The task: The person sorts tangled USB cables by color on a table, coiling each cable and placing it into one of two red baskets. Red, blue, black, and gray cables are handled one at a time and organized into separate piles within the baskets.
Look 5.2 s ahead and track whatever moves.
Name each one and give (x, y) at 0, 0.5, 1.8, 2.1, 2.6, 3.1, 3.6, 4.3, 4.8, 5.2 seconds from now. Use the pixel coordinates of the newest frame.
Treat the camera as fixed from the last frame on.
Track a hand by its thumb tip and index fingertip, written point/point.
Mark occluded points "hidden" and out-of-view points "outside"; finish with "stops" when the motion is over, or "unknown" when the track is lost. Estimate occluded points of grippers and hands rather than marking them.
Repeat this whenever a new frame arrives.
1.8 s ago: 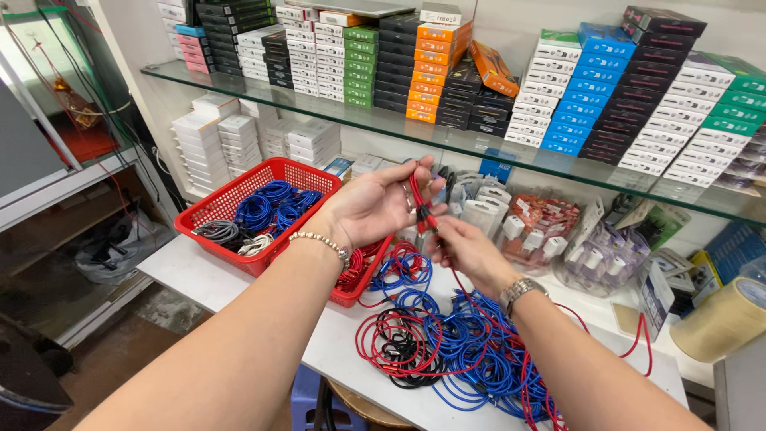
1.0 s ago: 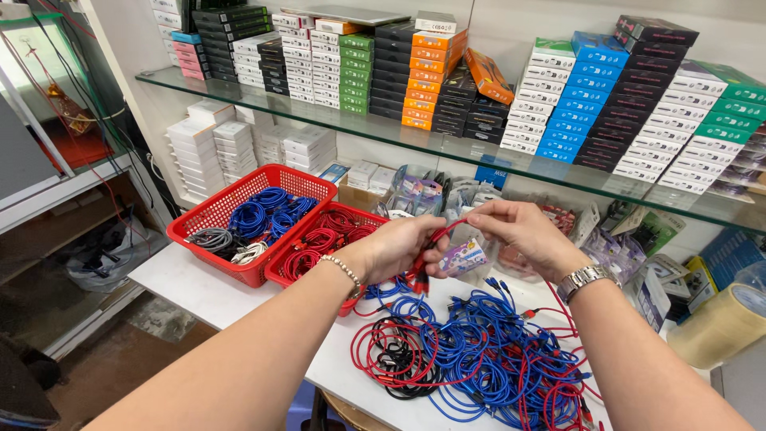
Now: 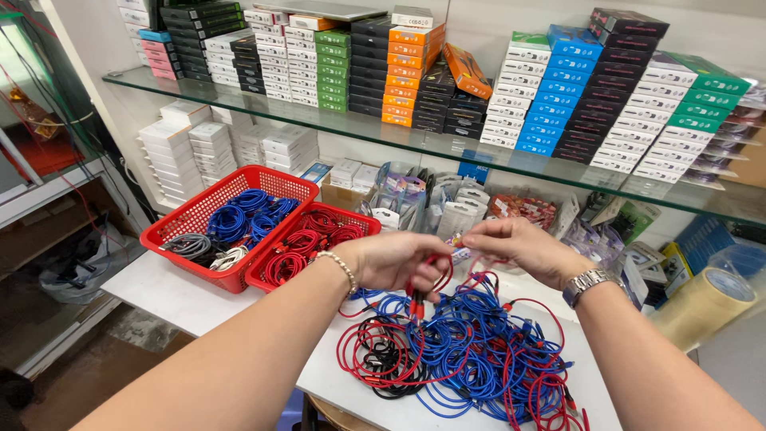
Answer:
red multi-head USB cable: (438, 273) (422, 224) (400, 213) (408, 229) (442, 271) (419, 201) (414, 269) (420, 221) (405, 264) (419, 267)
left hand: (449, 251)/(435, 266) (410, 192)/(425, 193) (382, 187)/(385, 183) (399, 192)/(415, 196) (457, 245)/(443, 260) (397, 164)/(402, 173) (427, 255)/(420, 275) (431, 219)/(428, 233) (422, 241)/(423, 258) (439, 230)/(434, 246)
right hand: (468, 241)/(461, 250) (437, 267)/(428, 267) (487, 276)/(478, 288) (437, 313)/(430, 332) (487, 252)/(485, 255) (439, 298)/(427, 300) (458, 244)/(448, 255) (409, 275)/(407, 291) (433, 247)/(427, 241) (441, 241)/(428, 246)

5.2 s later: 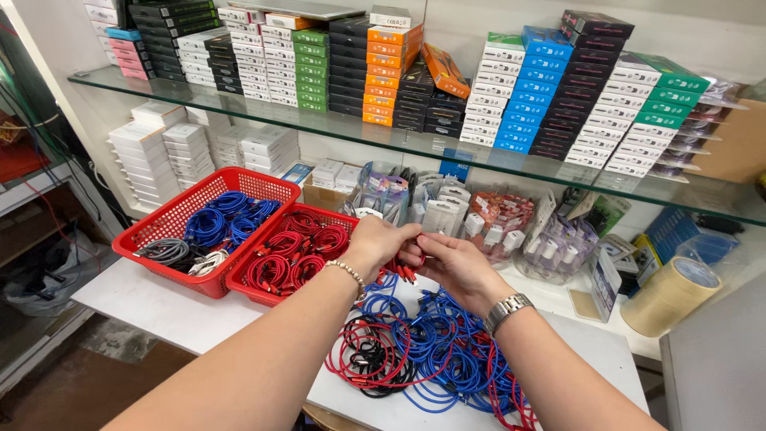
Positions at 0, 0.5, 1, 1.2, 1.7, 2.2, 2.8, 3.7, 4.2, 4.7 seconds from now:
red multi-head USB cable: (401, 263) (424, 252) (433, 247) (428, 240) (427, 231) (402, 249) (304, 262) (310, 271) stops
left hand: (419, 226)/(416, 242) (414, 247)/(405, 243) (423, 246)/(415, 243) (421, 237)/(419, 241) (415, 224)/(414, 231) (399, 243)/(401, 238) (294, 265)/(286, 263) (368, 242)/(365, 245) (411, 277)/(412, 281) (372, 304)/(373, 308)
right hand: (422, 237)/(409, 242) (446, 257)/(450, 250) (441, 234)/(444, 230) (444, 236)/(445, 224) (459, 250)/(447, 244) (426, 248)/(420, 243) (318, 253)/(320, 248) (374, 255)/(374, 258) (425, 323)/(421, 325) (402, 362)/(403, 349)

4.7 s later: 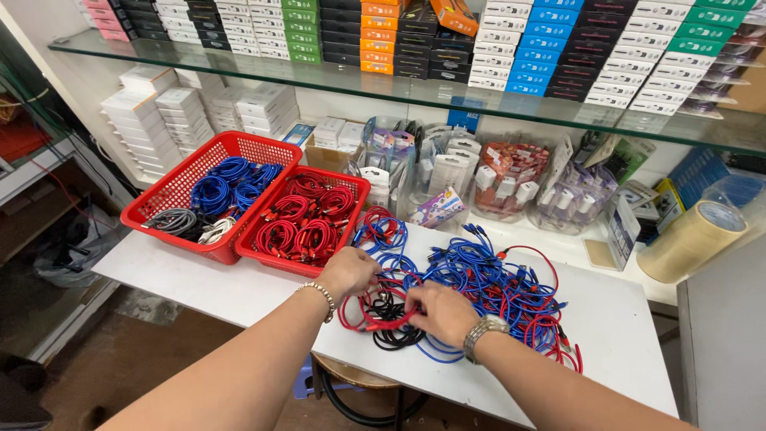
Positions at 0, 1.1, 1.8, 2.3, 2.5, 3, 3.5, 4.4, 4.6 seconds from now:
red multi-head USB cable: (378, 311) (487, 231) (477, 238) (450, 205) (445, 190) (479, 217) (462, 182) (501, 224) (491, 211)
left hand: (378, 268)/(379, 271) (475, 212)/(480, 219) (421, 211)/(416, 225) (422, 173)/(434, 184) (418, 167)/(431, 173) (411, 230)/(403, 238) (419, 198)/(432, 228) (457, 253)/(449, 276) (438, 260)/(428, 270)
right hand: (411, 323)/(411, 311) (533, 210)/(525, 191) (578, 186)/(577, 194) (477, 203)/(473, 215) (464, 217)/(459, 224) (531, 200)/(536, 213) (509, 205)/(494, 211) (527, 186)/(518, 193) (549, 150)/(523, 165)

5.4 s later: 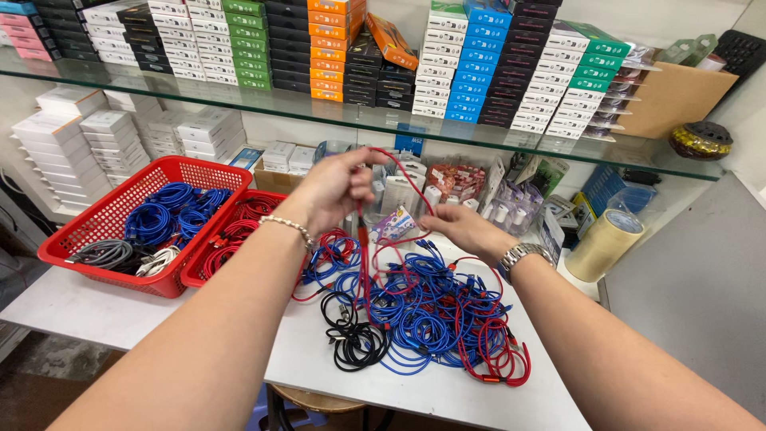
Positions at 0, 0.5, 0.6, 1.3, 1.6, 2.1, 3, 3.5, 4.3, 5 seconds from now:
red multi-head USB cable: (385, 210) (384, 224) (385, 223) (377, 210) (386, 203) (394, 204) (381, 209) (382, 221) (387, 212) (408, 214)
left hand: (366, 151)/(382, 164) (408, 208)/(411, 214) (417, 214)/(412, 225) (353, 191)/(357, 195) (330, 185)/(335, 193) (387, 190)/(390, 203) (333, 199)/(333, 206) (324, 182)/(320, 193) (371, 182)/(384, 196) (404, 204)/(406, 221)
right hand: (422, 222)/(421, 228) (414, 190)/(417, 201) (412, 189)/(412, 197) (442, 205)/(436, 208) (490, 209)/(480, 208) (433, 211)/(427, 210) (517, 203)/(514, 194) (539, 241)/(492, 248) (459, 277)/(468, 237) (422, 214)/(416, 218)

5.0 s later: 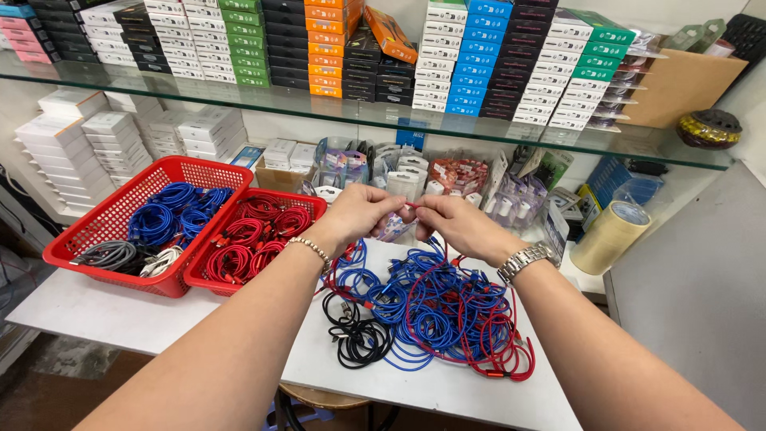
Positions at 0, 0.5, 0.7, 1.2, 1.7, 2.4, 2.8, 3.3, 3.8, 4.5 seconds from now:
red multi-head USB cable: (409, 210) (386, 190) (392, 177) (385, 176) (409, 240) (409, 211) (414, 247) (441, 228) (415, 186) (427, 218)
left hand: (405, 199)/(407, 217) (377, 140)/(397, 148) (371, 114)/(394, 126) (380, 122)/(396, 121) (410, 223)/(417, 241) (419, 208)/(415, 213) (427, 224)/(430, 241) (436, 188)/(432, 201) (427, 177)/(425, 186) (411, 229)/(397, 238)
right hand: (423, 210)/(417, 214) (465, 214)/(462, 222) (417, 253)/(412, 264) (389, 274)/(387, 286) (447, 211)/(440, 219) (413, 264)/(406, 273) (452, 241)/(443, 249) (487, 227)/(481, 225) (428, 260)/(424, 268) (478, 213)/(479, 225)

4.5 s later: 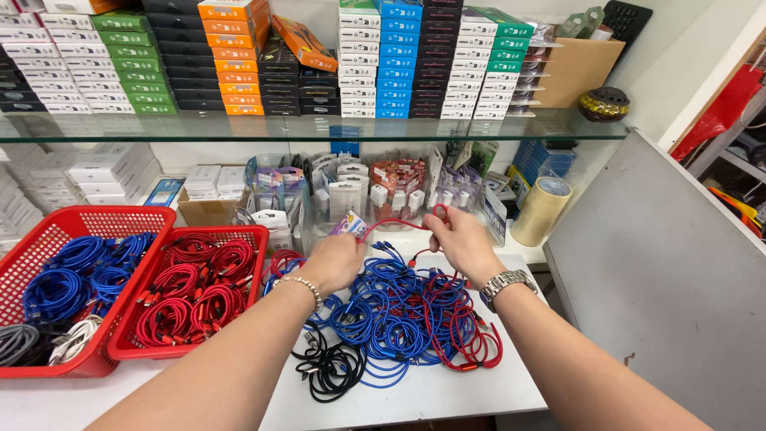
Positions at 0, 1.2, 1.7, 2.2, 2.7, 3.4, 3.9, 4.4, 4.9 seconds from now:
red multi-head USB cable: (377, 230) (336, 301) (340, 195) (385, 271) (351, 287) (320, 228) (332, 247) (262, 245) (241, 270)
left hand: (363, 244)/(350, 255) (351, 279)/(337, 285) (312, 168)/(318, 169) (377, 283)/(349, 288) (369, 260)/(357, 274) (322, 209)/(319, 213) (339, 221)/(346, 241) (273, 218)/(281, 223) (256, 243)/(252, 261)
right hand: (426, 217)/(429, 228) (487, 237)/(492, 221) (400, 275)/(392, 289) (445, 274)/(446, 278) (492, 214)/(483, 207) (383, 301)/(378, 335) (391, 235)/(384, 242) (254, 268)/(254, 269) (249, 241)/(258, 239)

